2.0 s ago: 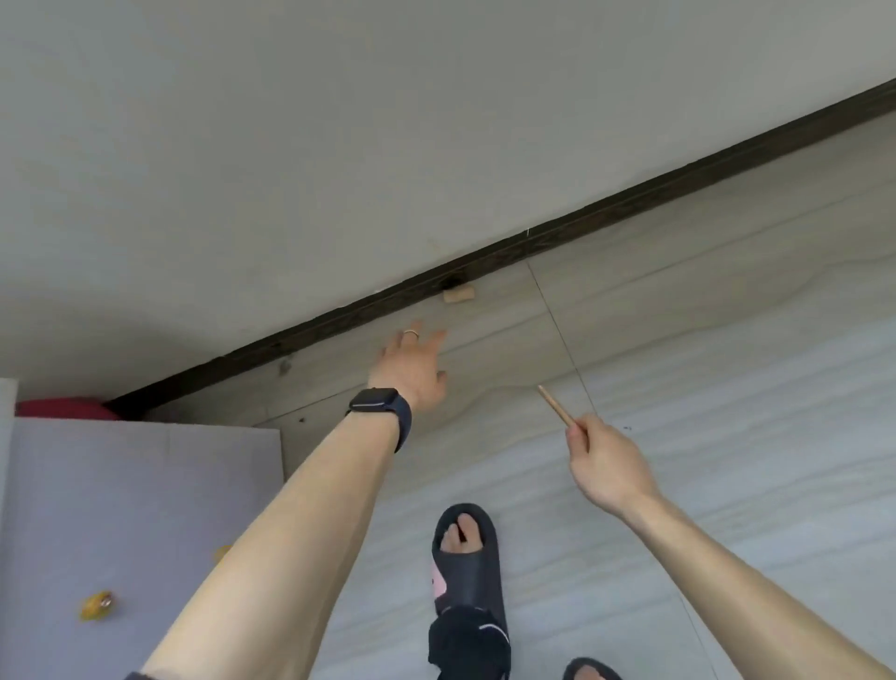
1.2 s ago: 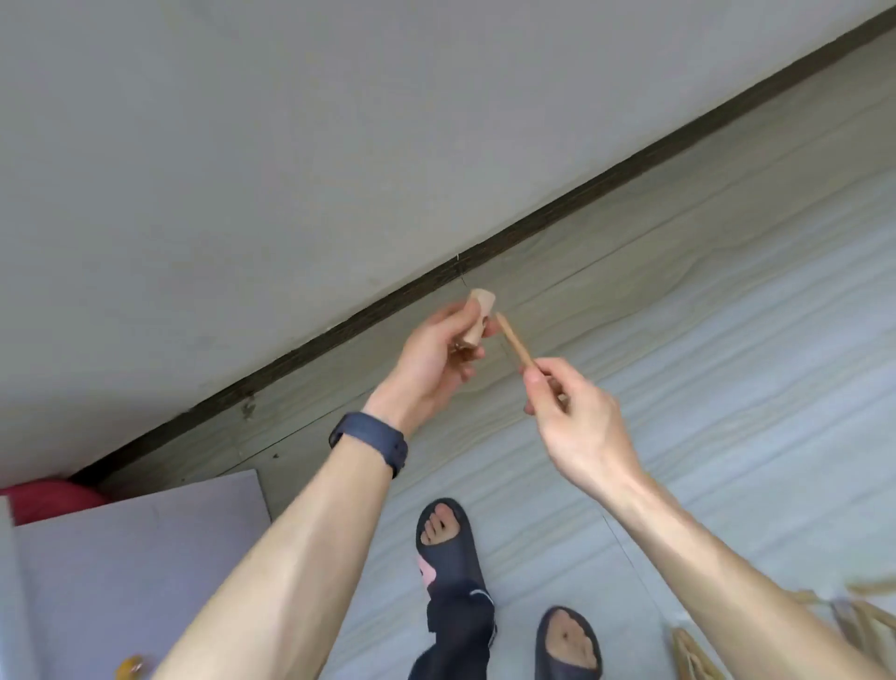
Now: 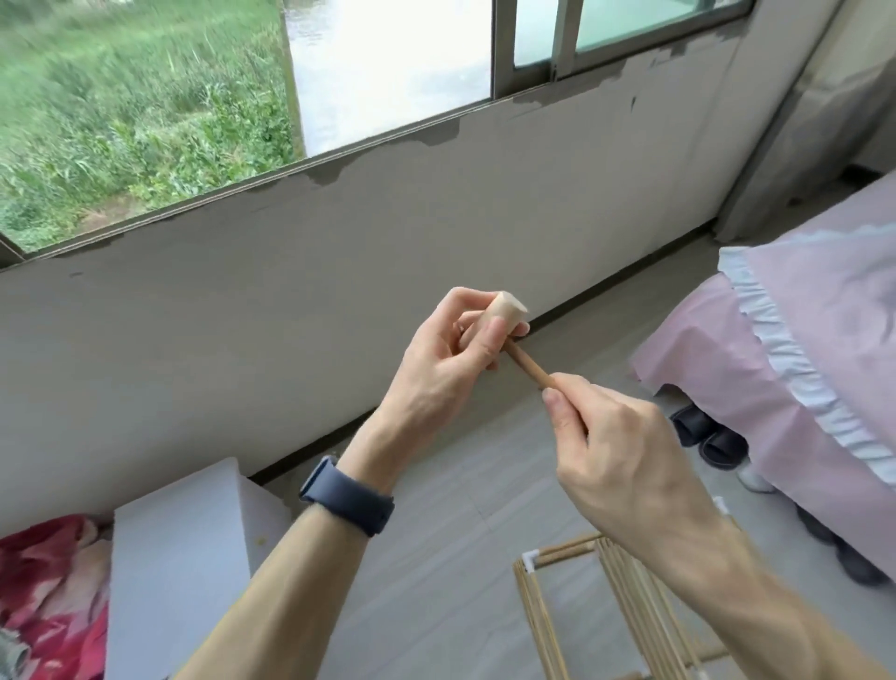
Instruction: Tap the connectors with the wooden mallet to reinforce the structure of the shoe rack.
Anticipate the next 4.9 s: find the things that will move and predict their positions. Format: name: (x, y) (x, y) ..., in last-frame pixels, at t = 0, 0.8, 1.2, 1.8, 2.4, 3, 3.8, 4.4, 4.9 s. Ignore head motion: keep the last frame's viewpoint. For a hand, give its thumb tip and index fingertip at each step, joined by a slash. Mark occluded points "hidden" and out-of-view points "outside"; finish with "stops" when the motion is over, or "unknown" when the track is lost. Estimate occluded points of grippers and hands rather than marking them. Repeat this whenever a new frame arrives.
cylindrical wooden mallet head: (497, 317) (652, 662) outside outside outside outside outside outside outside
wooden mallet handle: (549, 384) outside outside outside outside outside outside outside outside
three-tier wooden shoe rack: (637, 617) (637, 617) (637, 617) (627, 532) (608, 537) (611, 543) (622, 550) (624, 554) (617, 552)
left hand: (501, 309)/(508, 311) outside outside outside outside outside outside outside outside
right hand: (553, 386)/(548, 408) outside outside outside outside outside outside outside outside

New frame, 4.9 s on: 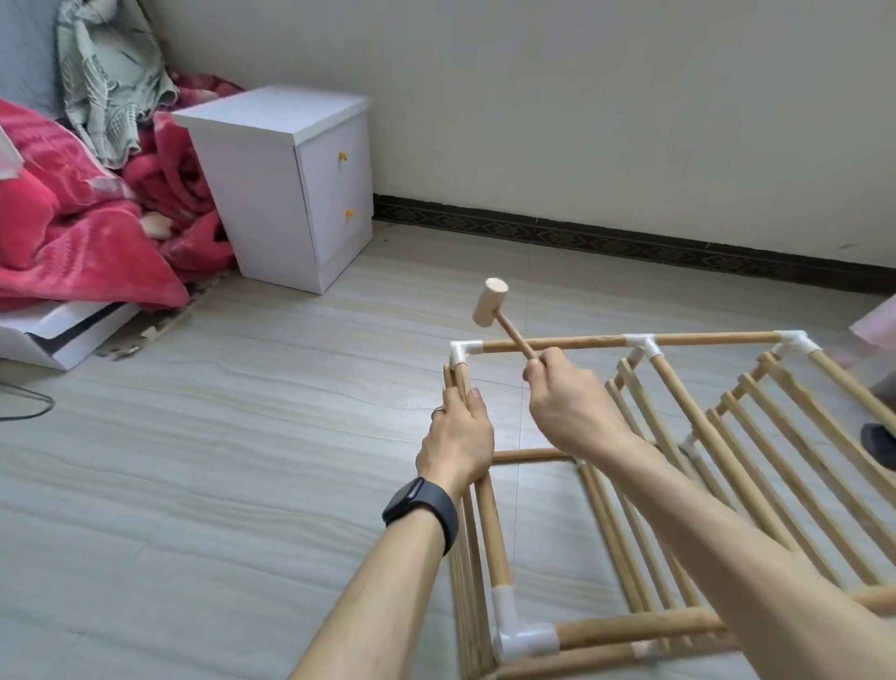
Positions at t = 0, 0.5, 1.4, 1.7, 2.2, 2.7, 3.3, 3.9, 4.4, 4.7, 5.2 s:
cylindrical wooden mallet head: (490, 301) (504, 432) outside outside outside outside outside outside outside outside outside
wooden mallet handle: (532, 358) (532, 519) outside outside outside outside hidden outside outside outside outside
three-tier wooden shoe rack: (665, 484) (699, 543) (682, 520) (743, 523) (673, 530) (615, 472) (586, 470) (576, 450) (584, 456) (606, 498) (593, 514)
left hand: (471, 387)/(464, 398) (450, 503)/(443, 490) (547, 360)/(650, 290) (652, 347)/(739, 315) (636, 410)/(715, 391) (785, 335)/(751, 269) (789, 317)/(763, 262) (763, 306)/(748, 257) (772, 313)/(751, 263) (827, 355)/(757, 283) (814, 363)/(754, 297)
right hand: (533, 359)/(532, 382) (522, 527)/(529, 552) outside outside outside outside unknown

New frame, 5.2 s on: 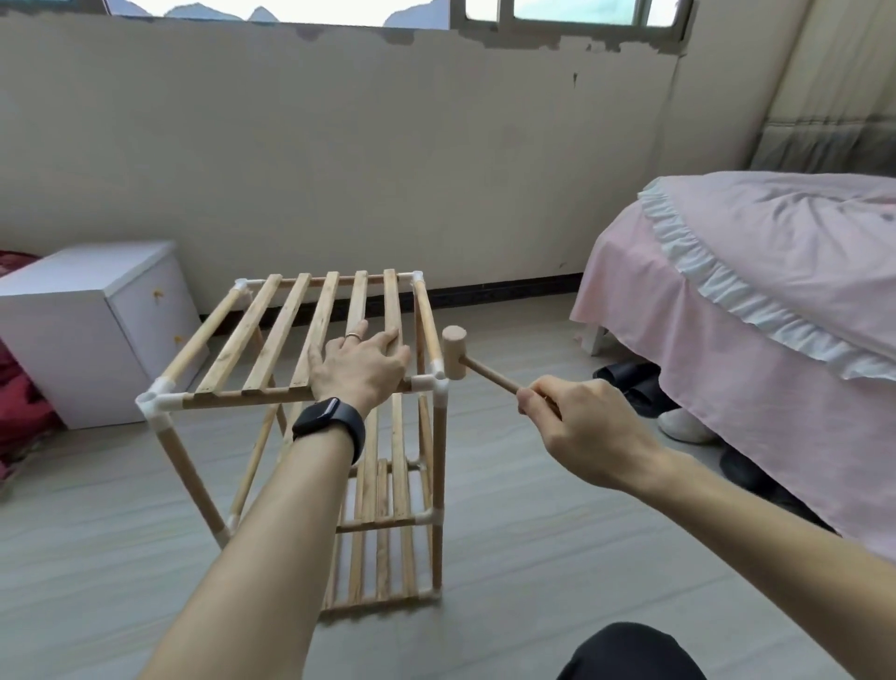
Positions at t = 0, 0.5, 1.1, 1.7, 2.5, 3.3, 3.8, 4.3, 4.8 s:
cylindrical wooden mallet head: (455, 352) (475, 224) (440, 334) (426, 310) (428, 211) (413, 296) (399, 353) (376, 337) (391, 374)
wooden mallet handle: (514, 388) (525, 307) (500, 388) (471, 359) (474, 274) (465, 329) (428, 273) (402, 238) (406, 290)
three-tier wooden shoe rack: (336, 449) (330, 447) (327, 445) (302, 456) (300, 447) (295, 450) (289, 450) stops
left hand: (404, 346)/(391, 325) (404, 347)/(391, 327) (405, 360)/(382, 338) (273, 372)/(269, 364) (349, 343)/(333, 327) (348, 348)/(336, 332) (333, 364)/(324, 337) (334, 367)/(328, 348) (322, 380)/(332, 369)
right hand: (521, 389)/(526, 413) (521, 326)/(526, 354) (503, 389)/(519, 410) (481, 366)/(471, 386) (485, 290)/(474, 310) (472, 331)/(468, 330) (429, 217)/(416, 258) (377, 191)/(385, 237) (392, 240)/(393, 276)

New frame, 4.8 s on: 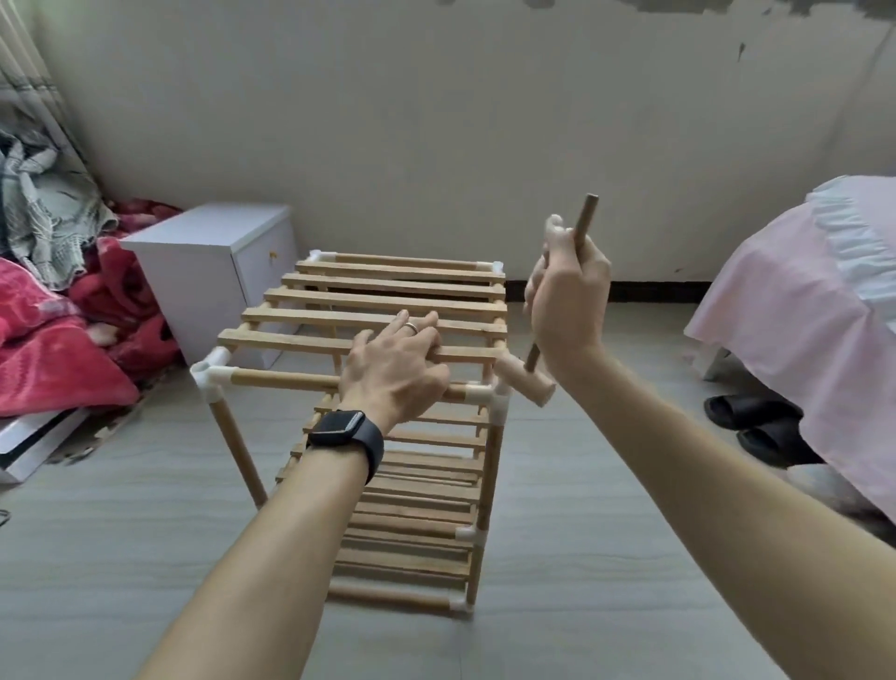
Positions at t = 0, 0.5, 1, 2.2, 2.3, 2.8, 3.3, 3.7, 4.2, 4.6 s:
cylindrical wooden mallet head: (525, 379) (551, 403) (641, 339) (635, 260) (719, 196) (670, 241) (603, 333) (692, 404) (584, 369) (612, 356)
wooden mallet handle: (560, 283) (629, 403) (669, 393) (715, 344) (755, 319) (718, 346) (691, 389) (703, 306) (653, 230) (651, 304)
three-tier wooden shoe rack: (389, 435) (391, 445) (410, 441) (415, 478) (414, 476) (416, 475) (416, 478) (422, 478) (411, 464) (408, 457)
left hand: (435, 367)/(443, 355) (445, 312)/(430, 308) (489, 363)/(505, 321) (533, 361)/(502, 327) (532, 360)/(502, 326) (533, 361)/(501, 328) (539, 370)/(489, 339) (544, 395)/(483, 360) (508, 374)/(475, 325) (504, 397)/(474, 378)
right hand: (551, 220)/(549, 263) (638, 370)/(606, 400) (673, 413)/(654, 411) (734, 355)/(716, 387) (742, 360)/(735, 395) (709, 394)/(716, 423) (709, 405)/(707, 409) (686, 245)/(673, 296) (654, 165)/(627, 211) (660, 252)/(630, 296)

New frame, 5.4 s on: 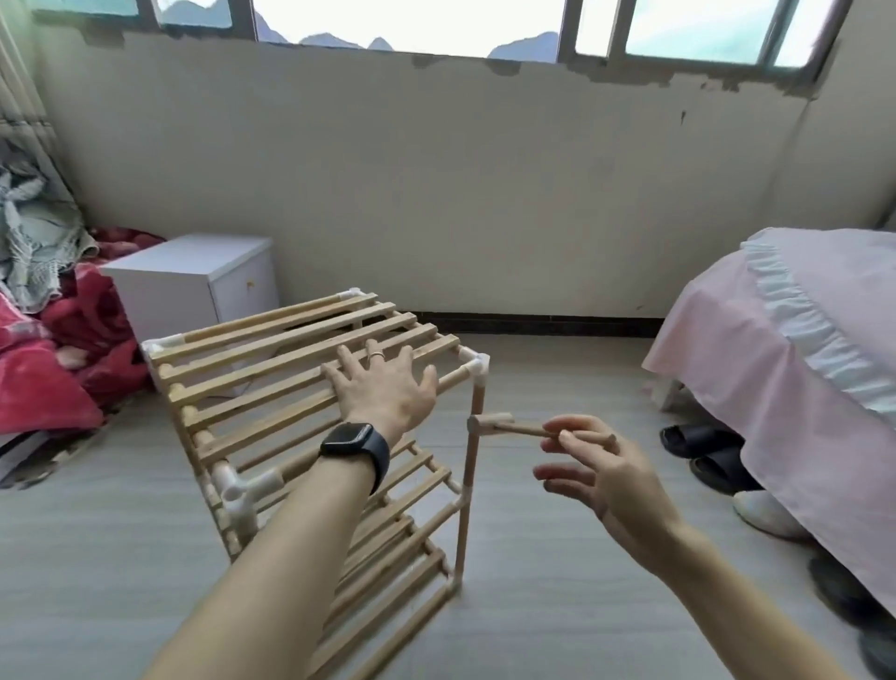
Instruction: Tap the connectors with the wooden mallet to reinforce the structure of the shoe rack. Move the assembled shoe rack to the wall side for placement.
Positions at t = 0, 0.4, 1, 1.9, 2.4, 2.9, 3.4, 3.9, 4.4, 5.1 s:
cylindrical wooden mallet head: (490, 423) (533, 344) (550, 256) (587, 382) (580, 577) (585, 601) stops
wooden mallet handle: (554, 433) (579, 408) (623, 331) (623, 462) (592, 616) (595, 646) stops
three-tier wooden shoe rack: (343, 477) (367, 490) (374, 497) (370, 490) (395, 456) (400, 454) (390, 485) (381, 483) (393, 465) (415, 377)
left hand: (432, 370)/(406, 346) (439, 388)/(432, 354) (447, 393)/(437, 358) (462, 399)/(446, 367) (496, 416)/(481, 379) (486, 414)/(479, 379) (496, 432)/(494, 378) (264, 382)/(225, 396) (277, 362)/(267, 396) (314, 398)/(308, 405)
right hand: (560, 432)/(544, 433) (597, 437)/(592, 411) (640, 350)/(629, 359) (619, 476)/(613, 498) (593, 642)/(599, 634) outside/(599, 647) (553, 440)/(546, 442) (466, 343)/(485, 365) (486, 345)/(502, 395) (502, 406)/(511, 425)

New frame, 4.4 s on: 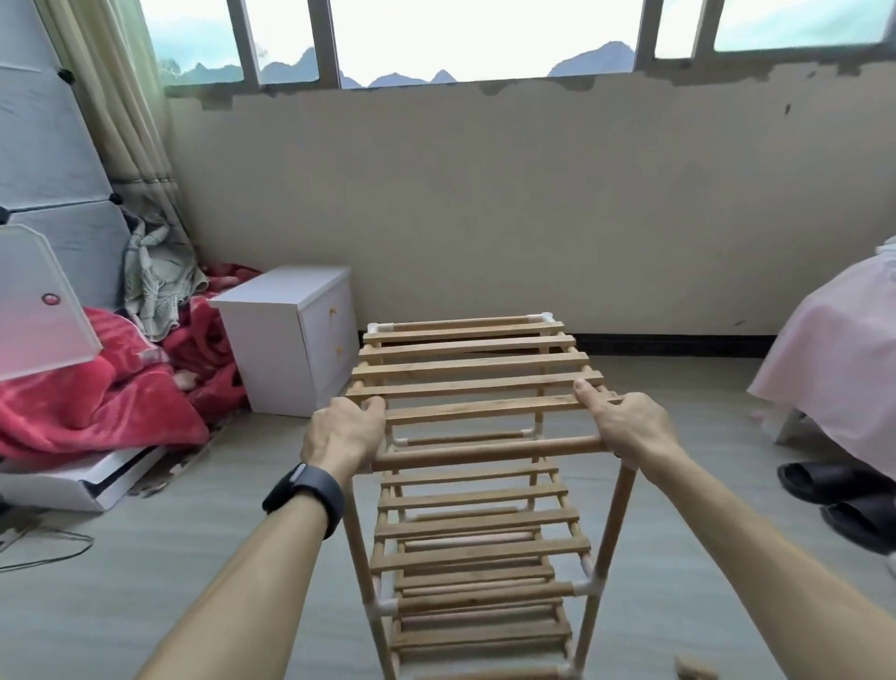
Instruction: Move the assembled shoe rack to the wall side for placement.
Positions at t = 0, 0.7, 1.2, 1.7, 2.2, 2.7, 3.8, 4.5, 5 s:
three-tier wooden shoe rack: (479, 505) (499, 409) (503, 459) (501, 471) (502, 471) (500, 469) (495, 433) (492, 464) (501, 472)
left hand: (365, 394)/(355, 427) (399, 430)/(392, 436) (411, 563)/(413, 564) (416, 600)/(413, 604) (397, 458)/(389, 466) (418, 474)/(410, 489) (408, 554)/(411, 558) (411, 594)/(403, 578) (438, 501)/(442, 493)
right hand: (579, 378)/(597, 433) (598, 445)/(607, 466) (578, 597)/(597, 591) (572, 634)/(591, 618) (626, 490)/(623, 491) (590, 496)/(606, 494) (585, 569)/(589, 569) (575, 613)/(590, 600) (606, 511)/(592, 501)

